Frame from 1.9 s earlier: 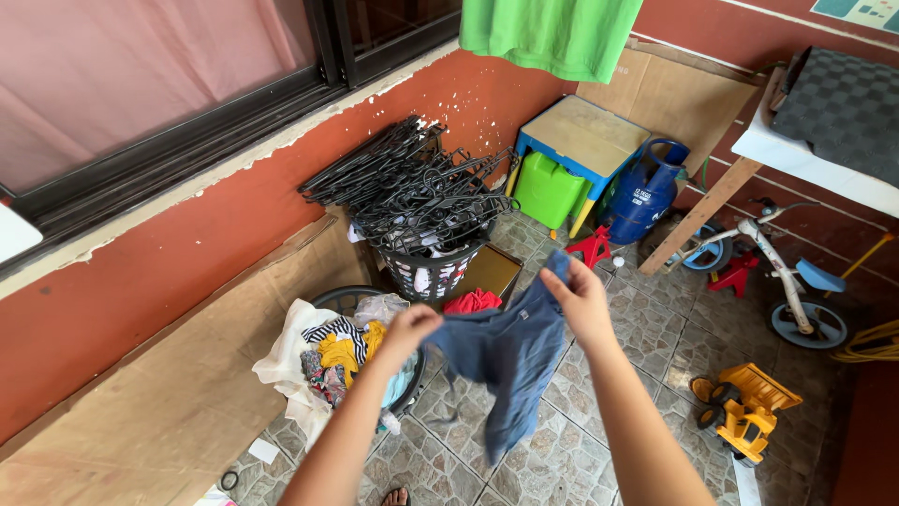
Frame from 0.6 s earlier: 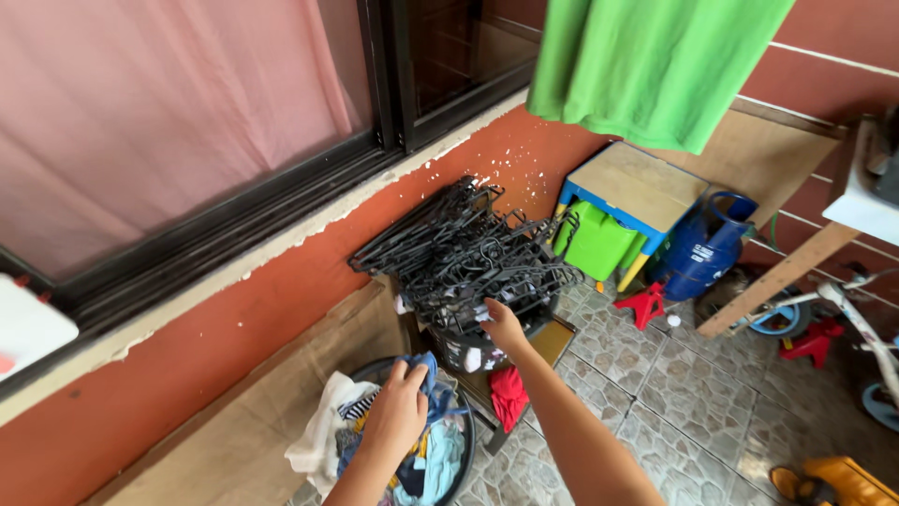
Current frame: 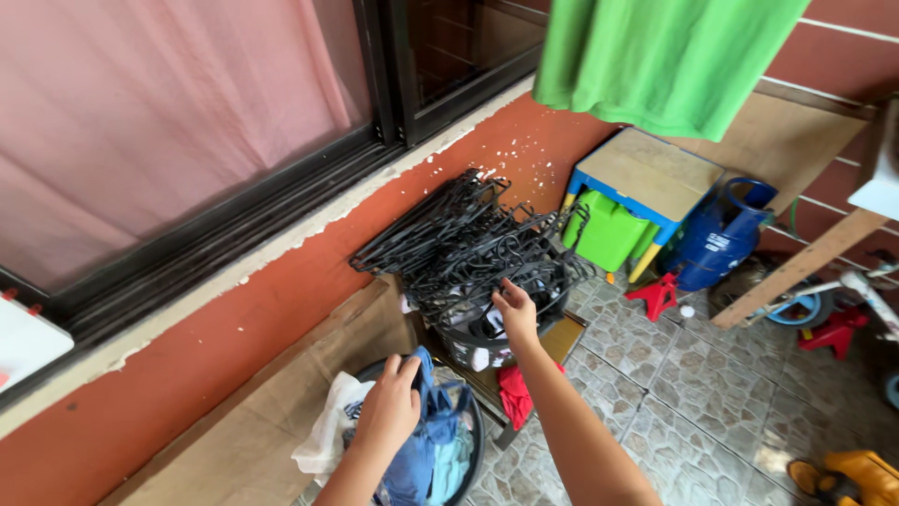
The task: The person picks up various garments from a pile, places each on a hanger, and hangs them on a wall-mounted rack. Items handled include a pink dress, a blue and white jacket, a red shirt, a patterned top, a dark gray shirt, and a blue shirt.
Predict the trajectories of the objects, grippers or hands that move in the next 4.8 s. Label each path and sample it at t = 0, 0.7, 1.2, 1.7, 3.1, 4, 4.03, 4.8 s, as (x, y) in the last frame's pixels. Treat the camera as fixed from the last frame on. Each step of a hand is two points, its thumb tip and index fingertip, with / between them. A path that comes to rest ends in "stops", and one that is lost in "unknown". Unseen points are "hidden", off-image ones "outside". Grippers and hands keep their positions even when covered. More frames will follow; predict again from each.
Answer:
blue shirt: (421, 436) (462, 446) (419, 436) (413, 434) (571, 430) (581, 380) (585, 381) (602, 405)
black plastic hanger: hidden hidden (512, 286) (530, 304) (621, 431) (667, 421) (668, 421) (663, 416)
black plastic hanger: hidden hidden hidden (583, 252) (705, 441) stops
left hand: (409, 391)/(415, 360) (442, 392)/(447, 357) (417, 402)/(422, 369) (406, 409)/(412, 376) (573, 390)/(595, 362) (548, 298)/(551, 281) (554, 303)/(556, 280) (608, 334)/(597, 324)
right hand: (493, 295)/(503, 280) (527, 320)/(523, 311) (488, 301)/(490, 288) (489, 312)/(493, 298) (663, 477)/(658, 448) (730, 492)/(717, 459) stops

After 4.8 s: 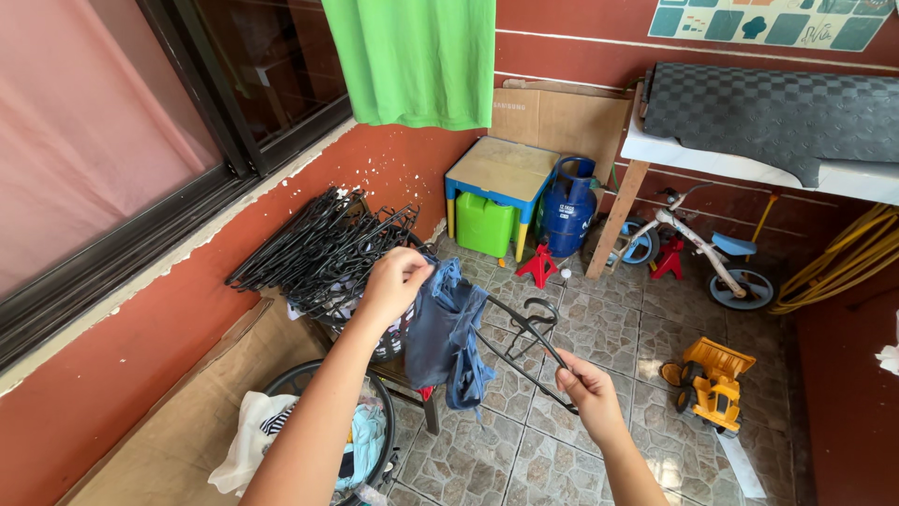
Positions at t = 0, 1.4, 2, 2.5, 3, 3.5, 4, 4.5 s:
blue shirt: (445, 332) (455, 351) (456, 340) (448, 356) (461, 334) (458, 348) (448, 346) (461, 355)
left hand: (436, 275)/(427, 269) (443, 284)/(435, 278) (447, 282)/(438, 300) (433, 275)/(439, 261) (438, 272)/(429, 265) (442, 287)/(422, 272) (439, 262)/(439, 266) (436, 274)/(429, 271)

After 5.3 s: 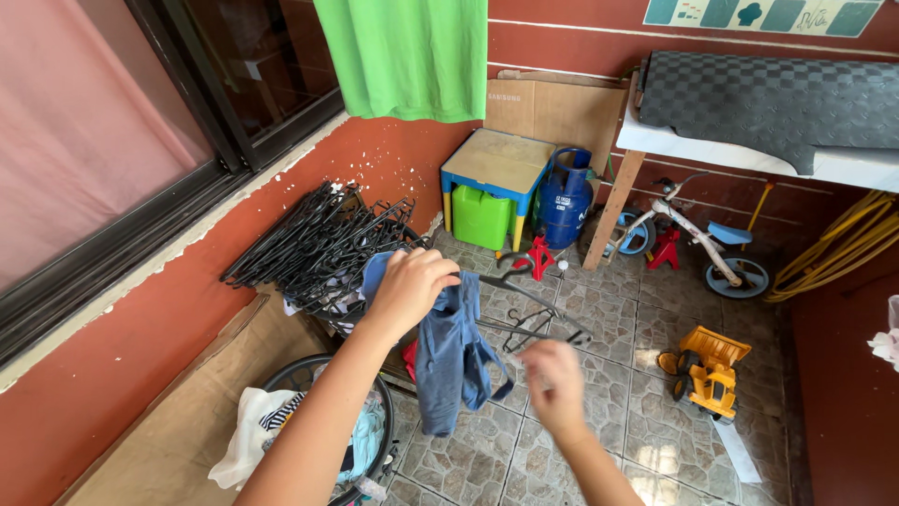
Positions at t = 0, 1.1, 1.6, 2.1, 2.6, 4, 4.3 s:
blue shirt: (447, 344) (483, 351) (461, 347) (451, 352) (467, 349) (475, 367) (477, 361)
black plastic hanger: (508, 298) (485, 298) (475, 291) (461, 294) (474, 293) (487, 316) (488, 314)
left hand: (457, 281)/(455, 274) (440, 309)/(435, 304) (425, 307)/(420, 300) (394, 310)/(390, 302) (396, 313)/(394, 307) (416, 328)/(412, 318) (413, 327)/(410, 317)
right hand: (531, 362)/(526, 352) (527, 300)/(509, 282) (532, 347)/(519, 327) (548, 342)/(544, 343) (571, 319)/(578, 302) (582, 288)/(578, 298) (595, 289)/(602, 288)

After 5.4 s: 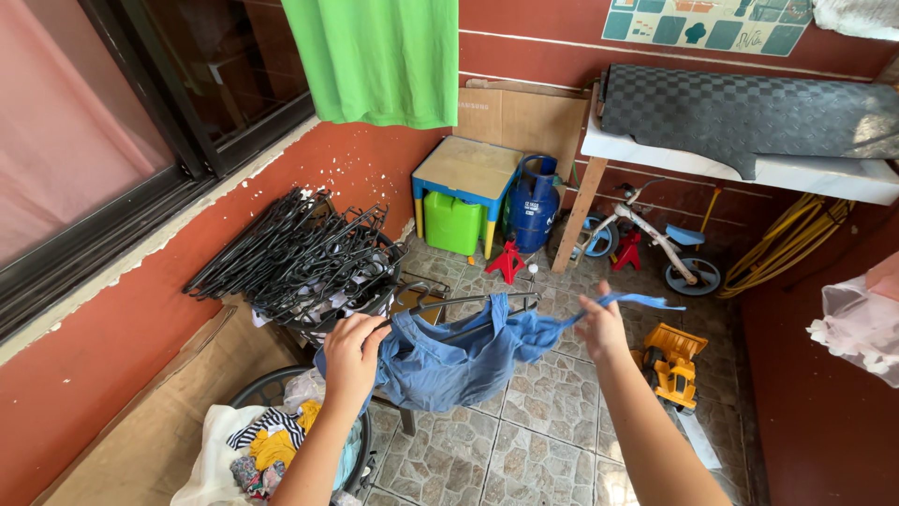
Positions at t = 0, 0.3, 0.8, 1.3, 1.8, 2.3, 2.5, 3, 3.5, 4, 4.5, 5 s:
blue shirt: (449, 358) (440, 360) (446, 363) (462, 348) (484, 364) (597, 356) (682, 361) outside outside outside outside outside
black plastic hanger: (447, 309) (445, 310) (446, 305) (455, 306) (490, 298) (624, 285) (719, 283) outside outside outside outside outside
left hand: (386, 331)/(383, 321) (385, 331)/(382, 321) (378, 331)/(374, 322) (413, 326)/(407, 319) (444, 310)/(439, 302) (554, 282)/(559, 253) (617, 287)/(617, 268) (895, 285)/(886, 237) outside outside outside outside
right hand: (579, 299)/(596, 284) (524, 339)/(520, 337) (540, 304)/(531, 293) (522, 301)/(508, 284) (556, 313)/(546, 291) (714, 315)/(717, 300) (814, 324)/(817, 301) outside unknown

